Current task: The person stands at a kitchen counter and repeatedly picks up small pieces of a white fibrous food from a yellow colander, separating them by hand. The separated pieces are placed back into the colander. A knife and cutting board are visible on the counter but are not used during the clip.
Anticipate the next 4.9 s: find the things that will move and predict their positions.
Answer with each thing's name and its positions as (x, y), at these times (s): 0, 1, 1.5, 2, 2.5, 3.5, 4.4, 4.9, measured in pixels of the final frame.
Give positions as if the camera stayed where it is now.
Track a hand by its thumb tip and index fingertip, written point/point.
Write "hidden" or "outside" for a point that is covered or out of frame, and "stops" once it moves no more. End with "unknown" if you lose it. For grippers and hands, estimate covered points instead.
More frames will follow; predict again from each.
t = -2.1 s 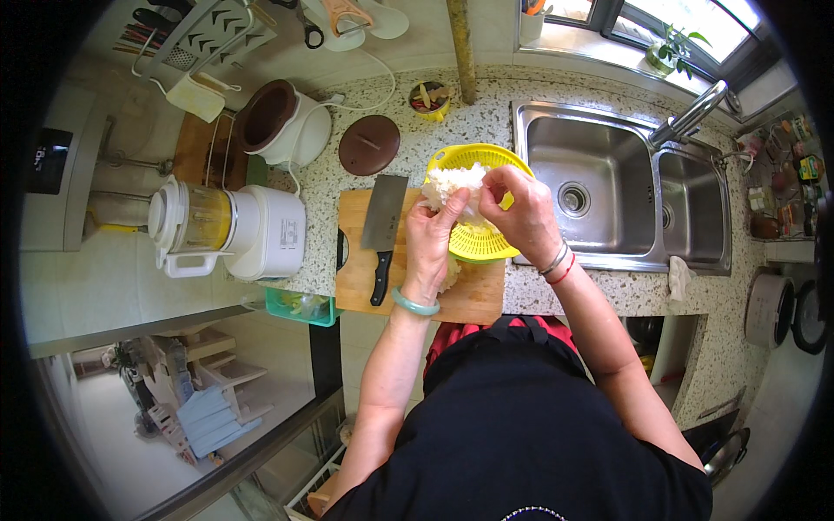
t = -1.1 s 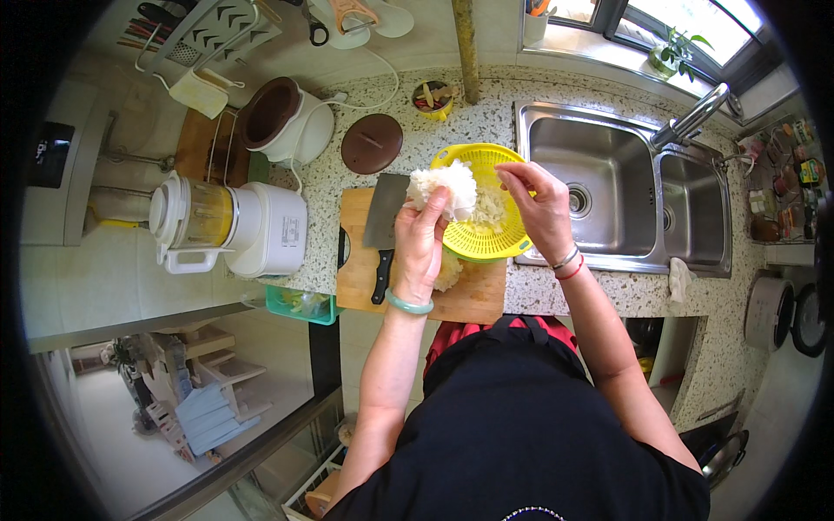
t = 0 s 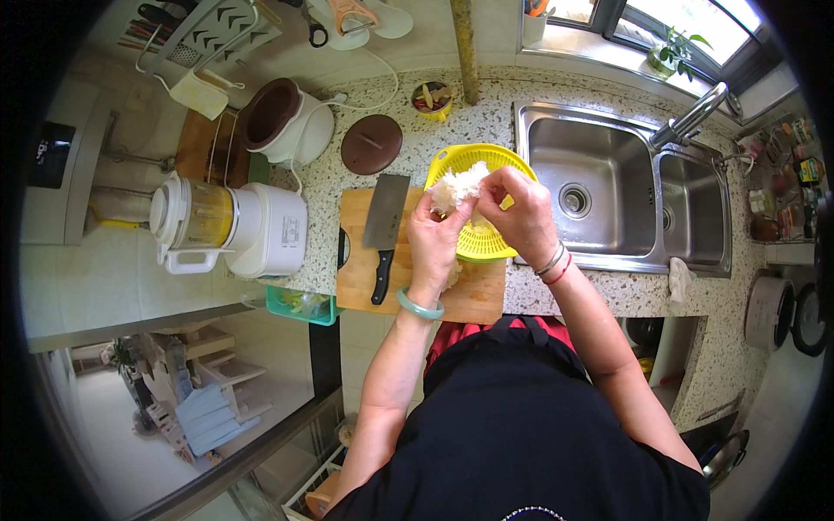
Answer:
left hand: (471, 199)/(463, 182) (455, 195)/(455, 179) (459, 192)/(457, 178) (470, 192)/(463, 180) (473, 194)/(465, 181) (469, 196)/(466, 181) (463, 198)/(462, 184) (454, 197)/(460, 185)
right hand: (483, 195)/(490, 185) (500, 175)/(497, 170) (493, 177)/(491, 164) (479, 188)/(485, 179) (483, 191)/(491, 187) (484, 190)/(487, 179) (492, 181)/(490, 177) (501, 173)/(495, 167)

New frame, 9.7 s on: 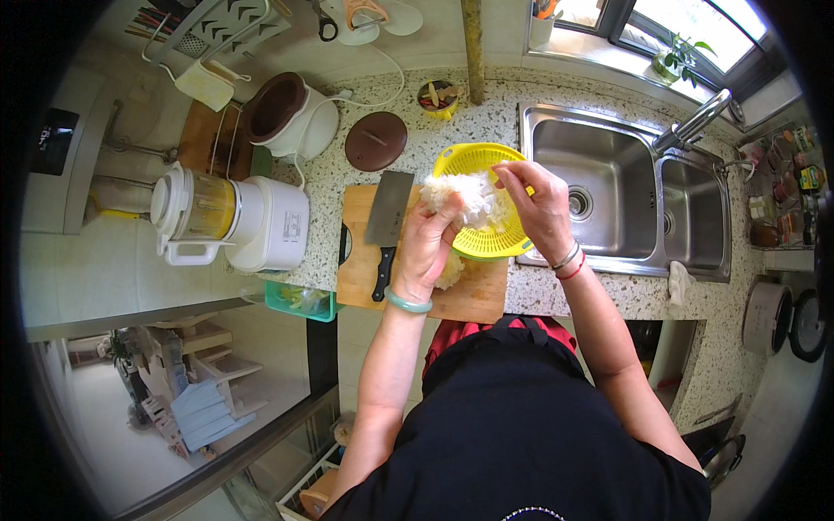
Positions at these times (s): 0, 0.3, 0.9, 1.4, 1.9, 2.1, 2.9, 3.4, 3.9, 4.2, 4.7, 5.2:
left hand: (455, 196)/(463, 180) (459, 196)/(466, 180) (472, 196)/(468, 183) (477, 198)/(469, 183) (474, 201)/(470, 187) (460, 198)/(463, 182) (467, 195)/(463, 176) (468, 197)/(463, 180) (454, 196)/(461, 178) (456, 193)/(466, 178) (464, 199)/(465, 184) (474, 203)/(471, 185)
right hand: (503, 177)/(503, 171) (507, 174)/(508, 166) (503, 181)/(504, 170) (489, 190)/(492, 182) (491, 188)/(496, 182) (499, 179)/(504, 175) (491, 190)/(494, 180) (493, 191)/(496, 183) (503, 172)/(502, 164) (491, 185)/(492, 173) (493, 187)/(497, 180) (500, 181)/(499, 175)

